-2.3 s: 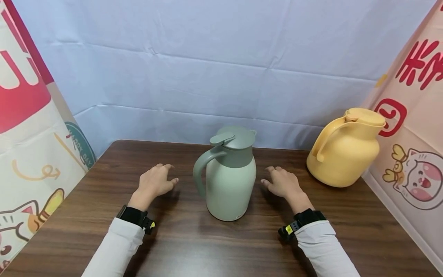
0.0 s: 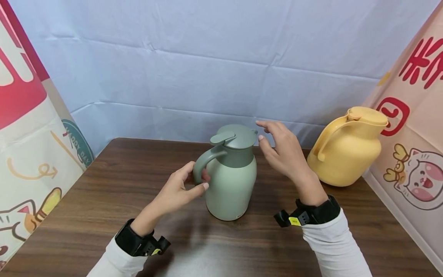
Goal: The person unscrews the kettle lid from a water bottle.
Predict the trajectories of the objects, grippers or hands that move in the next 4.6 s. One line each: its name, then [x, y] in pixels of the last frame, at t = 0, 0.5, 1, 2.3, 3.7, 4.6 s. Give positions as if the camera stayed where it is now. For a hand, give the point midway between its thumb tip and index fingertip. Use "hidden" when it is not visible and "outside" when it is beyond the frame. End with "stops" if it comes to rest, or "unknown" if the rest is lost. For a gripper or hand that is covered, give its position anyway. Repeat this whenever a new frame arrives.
right hand: [263, 130] [245, 130] [233, 136] [225, 135] [242, 148] [254, 149]

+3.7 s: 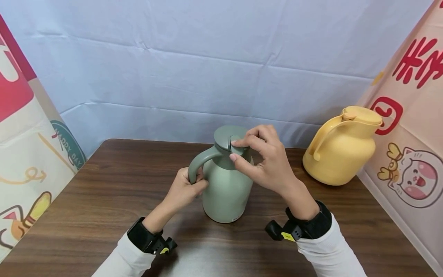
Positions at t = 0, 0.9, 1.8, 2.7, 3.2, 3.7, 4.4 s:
right hand: [238, 150] [250, 151] [261, 145] [262, 131] [255, 122] [244, 118] [227, 122]

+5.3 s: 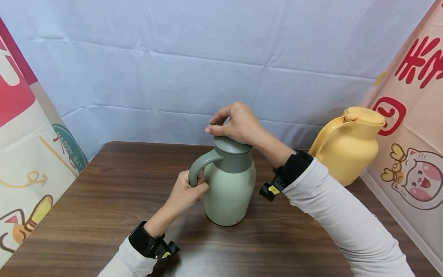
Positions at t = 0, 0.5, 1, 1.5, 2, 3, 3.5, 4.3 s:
right hand: [213, 128] [206, 140] [214, 149] [234, 154] [253, 153] [259, 152] [255, 150] [228, 139]

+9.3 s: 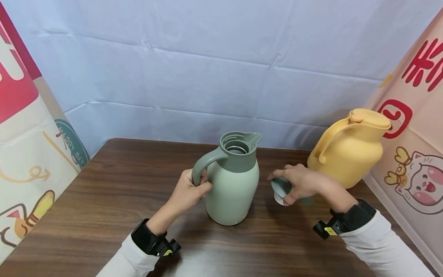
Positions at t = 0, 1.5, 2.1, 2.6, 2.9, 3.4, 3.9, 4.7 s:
green kettle lid with white stopper: [283, 190] [286, 185] [290, 189] [284, 192] [283, 192] [274, 206] [272, 214] [270, 212]
right hand: [281, 190] [293, 181] [295, 190] [289, 192] [288, 193] [281, 203] [278, 212] [276, 212]

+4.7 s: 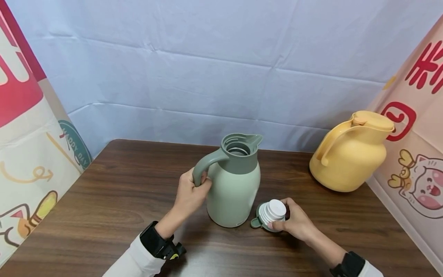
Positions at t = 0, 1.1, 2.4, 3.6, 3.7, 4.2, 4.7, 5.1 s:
green thermos kettle: [233, 189] [215, 171] [209, 144] [210, 138] stops
green kettle lid with white stopper: [271, 215] [254, 192] [241, 163] [241, 157] stops
left hand: [208, 182] [189, 160] [190, 135] [193, 132] [193, 132] [195, 134] [194, 143] [195, 147]
right hand: [278, 214] [262, 191] [250, 162] [251, 159] [251, 160] [255, 161] [254, 163] [257, 162]

